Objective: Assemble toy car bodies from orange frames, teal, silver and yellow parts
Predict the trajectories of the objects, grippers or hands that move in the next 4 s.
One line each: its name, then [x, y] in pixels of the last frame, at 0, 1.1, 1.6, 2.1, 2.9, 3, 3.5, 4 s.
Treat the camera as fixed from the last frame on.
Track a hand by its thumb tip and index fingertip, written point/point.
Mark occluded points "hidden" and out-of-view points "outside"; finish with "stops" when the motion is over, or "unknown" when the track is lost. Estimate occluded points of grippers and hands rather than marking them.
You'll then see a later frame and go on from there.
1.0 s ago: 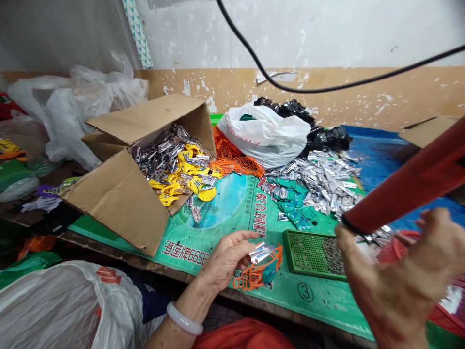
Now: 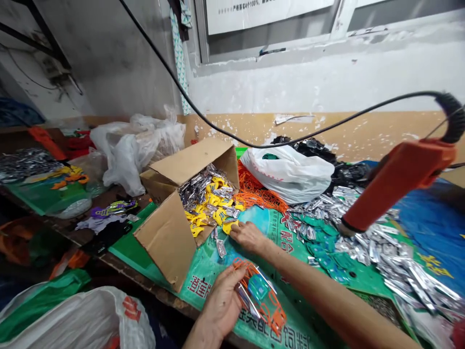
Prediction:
orange car frame with teal and silver parts: [259, 295] [276, 286] [283, 273] [281, 267] [280, 273] [284, 278] [281, 316] [284, 327]
yellow car hood part: [231, 227] [286, 273] [310, 272] [322, 291] [321, 291] [316, 286] [289, 271] [295, 285]
left hand: [249, 268]/[249, 266] [285, 276]/[288, 255] [284, 282]/[297, 262] [312, 309]/[318, 286] [303, 314]/[326, 299] [300, 317]/[322, 314] [284, 273]/[281, 291] [300, 290]/[297, 299]
right hand: [232, 240]/[231, 237] [281, 294]/[274, 256] [314, 300]/[311, 252] [319, 329]/[318, 267] [312, 327]/[315, 268] [305, 314]/[309, 260] [292, 276]/[284, 261] [292, 290]/[284, 276]

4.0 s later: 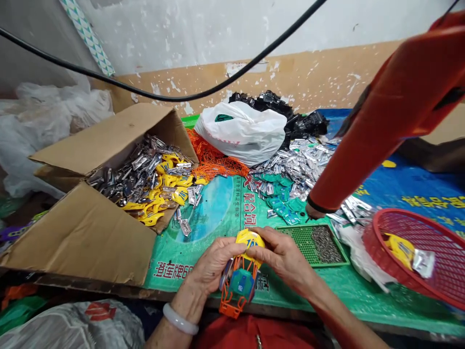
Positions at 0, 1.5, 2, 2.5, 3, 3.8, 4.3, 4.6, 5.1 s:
orange electric screwdriver: [381, 121] [312, 145] [364, 197] [365, 202] [363, 203] [408, 201] [370, 199] stops
orange car frame with teal and silver parts: [240, 282] [257, 294] [261, 297] [260, 295] [261, 295] [265, 297] [262, 294] stops
yellow car hood part: [250, 242] [267, 256] [271, 258] [269, 258] [269, 258] [272, 259] [270, 257] stops
left hand: [252, 246]/[253, 253] [273, 262]/[274, 263] stops
right hand: [246, 248]/[243, 237] [282, 192]/[286, 160] [307, 217]/[314, 218] [307, 220]/[311, 221] [306, 223]/[312, 224] [317, 220]/[325, 218] [294, 226]/[313, 184] [291, 225]/[302, 197] [293, 224]/[308, 187]

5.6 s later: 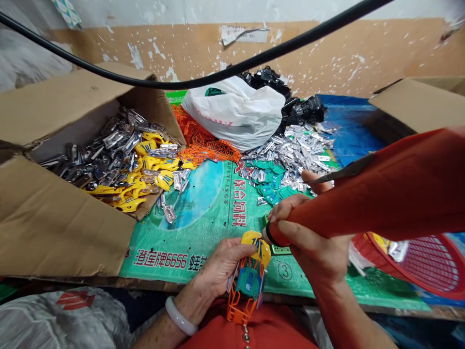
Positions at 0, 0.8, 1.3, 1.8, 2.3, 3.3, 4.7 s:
orange electric screwdriver: [378, 192] [382, 204] [426, 193] [378, 199] [377, 198] [427, 196] [397, 220]
right hand: [279, 220]/[294, 187] [270, 229]/[280, 203] [307, 216]/[318, 218] [300, 214]/[309, 217] [297, 215]/[307, 217] [320, 216]/[336, 197] [277, 240]/[287, 235]

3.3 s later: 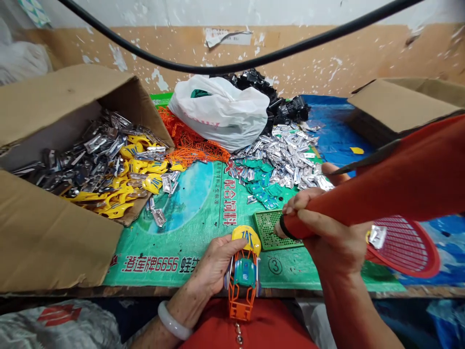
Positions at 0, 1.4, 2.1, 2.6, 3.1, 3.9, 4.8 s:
orange electric screwdriver: [385, 184] [362, 208] [376, 190] [357, 194] [357, 196] [394, 187] [350, 195]
right hand: [299, 209]/[312, 190] [262, 235]/[270, 229] [293, 211]/[302, 211] [285, 213]/[292, 214] [285, 212]/[293, 213] [301, 211]/[314, 195] [265, 226]/[277, 205]

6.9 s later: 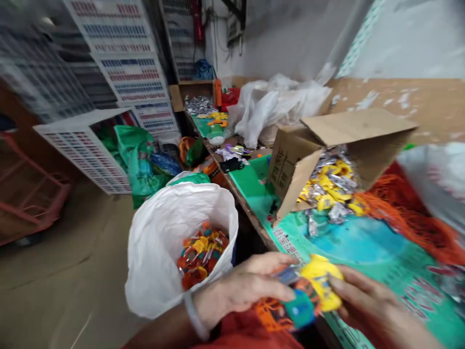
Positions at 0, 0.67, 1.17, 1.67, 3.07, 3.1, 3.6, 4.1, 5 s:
orange car frame with teal and silver parts: [294, 303] [238, 263] [199, 246] hidden hidden hidden hidden hidden hidden
yellow car hood part: [322, 281] [254, 238] hidden hidden hidden hidden hidden hidden hidden
orange lattice car frame: hidden hidden hidden hidden [356, 285] [358, 293] [377, 306] [370, 297] [371, 281]
teal car roof part: hidden hidden hidden hidden hidden hidden hidden outside [436, 307]
left hand: [304, 304]/[307, 267] [233, 255]/[240, 236] [198, 238]/[195, 222] [309, 261]/[315, 259] [367, 254]/[386, 276] [373, 265]/[392, 285] [387, 281]/[412, 304] [377, 272]/[393, 293] [391, 287]/[385, 279]
right hand: [323, 276]/[315, 275] [254, 235]/[255, 231] [210, 227]/[205, 221] [320, 235]/[309, 230] [385, 288]/[367, 281] [386, 294]/[368, 289] outside outside [403, 307]/[416, 294]

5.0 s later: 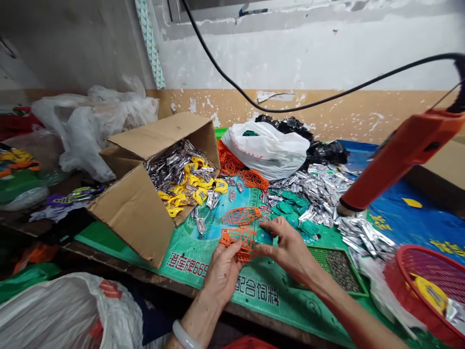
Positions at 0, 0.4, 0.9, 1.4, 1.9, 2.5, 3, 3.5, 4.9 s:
orange lattice car frame: [238, 243] [238, 244] [241, 245] [241, 248] [249, 249] [245, 282] [254, 246] [253, 249] [251, 252]
teal car roof part: [263, 228] [255, 244] [256, 246] [257, 250] [263, 250] [260, 277] [259, 260] [259, 257] [260, 267]
left hand: [243, 240]/[242, 234] [247, 241]/[245, 239] [250, 244]/[246, 244] [256, 251]/[246, 249] [264, 259]/[267, 251] [259, 278]/[268, 258] [262, 262]/[253, 242] [264, 263]/[258, 241] [253, 254]/[255, 248]
right hand: [255, 242]/[256, 227] [248, 257]/[245, 235] [245, 256]/[247, 235] [246, 259]/[247, 241] [260, 259]/[256, 242] [254, 286]/[240, 264] [267, 275]/[266, 254] [264, 272]/[266, 254] [261, 271]/[260, 254]

